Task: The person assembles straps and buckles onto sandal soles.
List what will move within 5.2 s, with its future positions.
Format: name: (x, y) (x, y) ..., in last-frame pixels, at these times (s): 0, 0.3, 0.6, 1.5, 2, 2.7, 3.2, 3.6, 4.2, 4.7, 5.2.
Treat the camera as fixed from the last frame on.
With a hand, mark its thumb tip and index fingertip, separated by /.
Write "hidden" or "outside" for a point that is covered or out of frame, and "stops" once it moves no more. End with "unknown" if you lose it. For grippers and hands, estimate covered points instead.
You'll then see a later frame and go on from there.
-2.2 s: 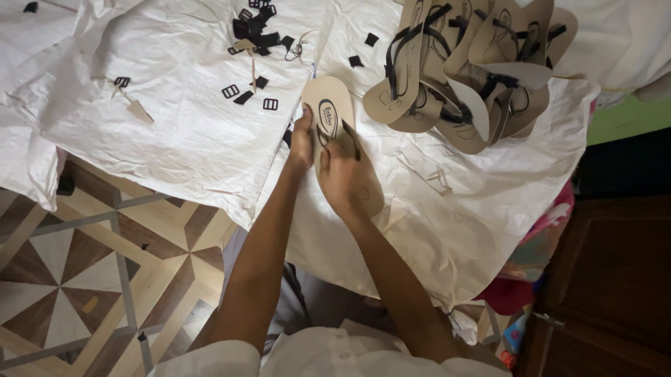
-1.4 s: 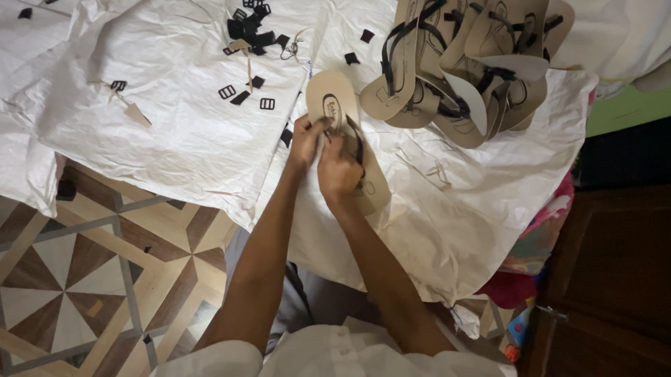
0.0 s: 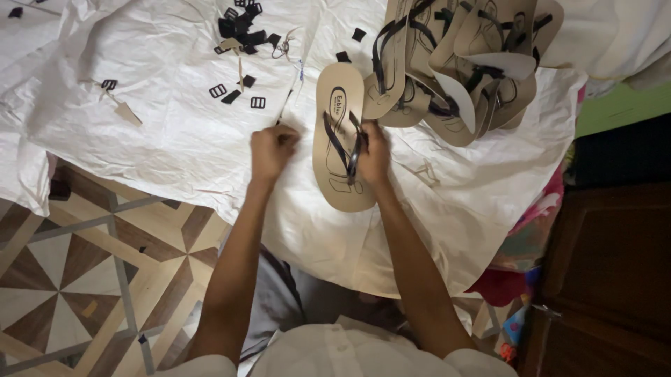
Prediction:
beige flip-flop with black straps: (342, 138) (341, 139) (341, 140) (419, 46) (412, 55) stops
beige flip-flop with black straps: hidden hidden hidden hidden hidden outside outside (332, 69) (336, 130) stops
left hand: (297, 138)/(296, 133) (216, 119)/(213, 113) (246, 115)/(243, 113) (394, 53)/(390, 22) (367, 11)/(370, 1) outside outside (308, 88)/(300, 71) (332, 161)/(330, 149) (336, 162)/(333, 156) (339, 167)/(327, 160)
right hand: (362, 136)/(362, 125) (362, 137)/(361, 127) (362, 137)/(362, 128) (378, 124)/(363, 131) (379, 129)/(366, 133) (378, 145)/(372, 140) (378, 149)/(372, 143) (378, 136)/(365, 133) (352, 153)/(355, 147) (330, 159)/(338, 153) (343, 151)/(350, 146)

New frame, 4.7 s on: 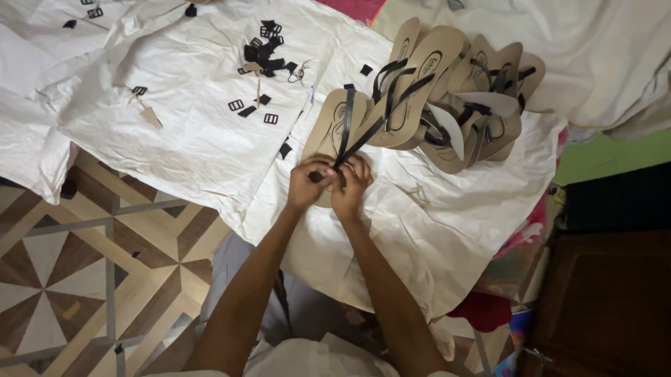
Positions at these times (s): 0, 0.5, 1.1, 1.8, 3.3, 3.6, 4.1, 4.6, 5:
beige flip-flop with black straps: (413, 88) (413, 88) (413, 88) (413, 88) (413, 88) (413, 88) (413, 88) (393, 88) (390, 81)
left hand: (334, 174)/(332, 169) (335, 179)/(326, 172) (319, 147)/(325, 134) (324, 117)/(323, 106) (331, 126)/(331, 118) (329, 122)/(330, 113) (322, 114)/(326, 114) (318, 111)/(324, 113) (309, 105)/(319, 109)
right hand: (328, 170)/(336, 166) (341, 165)/(347, 161) (350, 140)/(346, 121) (362, 132)/(362, 121) (345, 126)/(348, 122) (354, 139)/(357, 136) (356, 133)/(358, 125) (396, 110)/(403, 79) (366, 112)/(380, 88)

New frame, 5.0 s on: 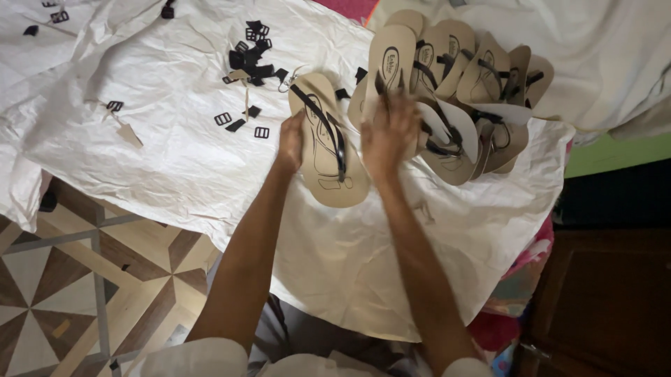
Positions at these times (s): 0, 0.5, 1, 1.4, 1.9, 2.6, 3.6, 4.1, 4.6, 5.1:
beige flip-flop with black straps: (327, 140) (327, 145) (327, 147) (328, 147) (327, 145) (325, 144) (374, 103) (430, 103) (422, 108) (422, 108)
left hand: (304, 111)/(315, 115) (302, 112)/(314, 116) (304, 113)/(315, 119) (308, 113)/(319, 124) (306, 113)/(319, 119) (309, 120)/(317, 119) (367, 68)/(371, 75) (433, 68)/(420, 57) (349, 48)/(344, 35) (261, 9)/outside
right hand: (365, 119)/(379, 94) (326, 142)/(332, 137) (326, 149)/(333, 152) (307, 158)/(315, 159) (306, 147)/(313, 149) (359, 157)/(357, 152) (379, 169)/(386, 162) (374, 169)/(383, 163) (375, 170)/(382, 163) (373, 176)/(382, 173)

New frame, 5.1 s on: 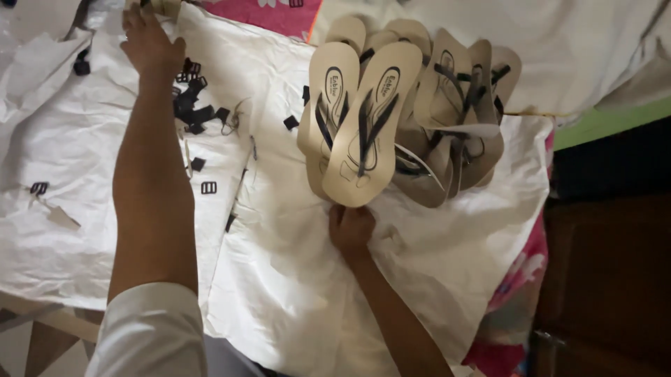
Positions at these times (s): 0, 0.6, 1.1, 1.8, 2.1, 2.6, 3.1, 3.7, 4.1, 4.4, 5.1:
beige flip-flop with black straps: (157, 8) (164, 21) (175, 48) (281, 204) (285, 211) (288, 210) (287, 211) (285, 210) (286, 208) (286, 211) (288, 206)
left hand: (180, 39)/(144, 7) (155, 25)/(122, 2) (162, 33)/(158, 14) (275, 212)/(291, 229) (301, 231)/(301, 238) (300, 238)/(300, 228) (295, 235)/(298, 232) (284, 227)/(290, 232) (290, 228)/(289, 229) (293, 230)/(289, 227) (292, 228)/(291, 223)
right hand: (336, 203)/(344, 199) (339, 202)/(345, 195) (335, 201)/(344, 198) (342, 211)/(346, 200) (325, 239)/(327, 229) (297, 228)/(301, 228) (302, 227)/(305, 226) (311, 232)/(309, 231) (321, 219)/(324, 216) (299, 210)/(305, 196) (321, 193)/(319, 180)

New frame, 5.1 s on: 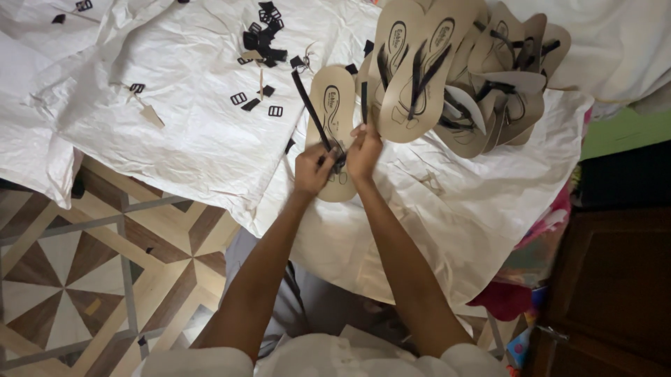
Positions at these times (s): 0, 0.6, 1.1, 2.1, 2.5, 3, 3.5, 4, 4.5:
beige flip-flop with black straps: (425, 68) (425, 68) (425, 68) (425, 68) (412, 80) (450, 46) (447, 30) stops
left hand: (334, 150)/(333, 147) (335, 151)/(332, 151) (311, 118)/(301, 105) (329, 122)/(333, 115) (329, 122)/(332, 117) (327, 121)/(331, 115) (329, 118)/(333, 113) (328, 117)/(333, 112) (307, 101)/(318, 104)
right hand: (363, 127)/(363, 115) (364, 141)/(364, 126) (362, 143)/(363, 131) (355, 145)/(359, 139) (368, 137)/(371, 134) (421, 87)/(434, 81) (399, 121)/(407, 112) (346, 142)/(356, 119) (332, 156)/(328, 131)

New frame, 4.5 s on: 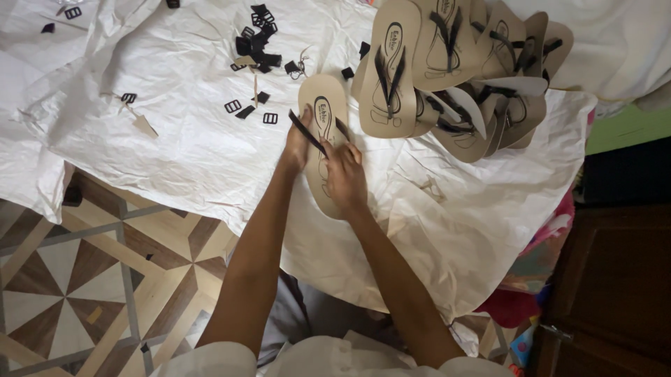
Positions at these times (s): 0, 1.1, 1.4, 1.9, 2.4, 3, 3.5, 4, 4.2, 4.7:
left hand: (306, 107)/(317, 109) (308, 108)/(321, 114) (314, 108)/(324, 118) (314, 110)/(322, 122) (311, 108)/(325, 114) (306, 109)/(322, 113) (307, 111)/(321, 119) (312, 109)/(326, 113) (321, 117)/(327, 113) (327, 139)/(323, 120)
right hand: (332, 164)/(327, 139) (335, 166)/(341, 167) (313, 151)/(321, 140) (306, 148)/(312, 159) (304, 145)/(311, 154) (304, 146)/(311, 151) (308, 143)/(317, 129) (329, 171)/(342, 151) (333, 168)/(362, 141) (335, 168)/(359, 142)

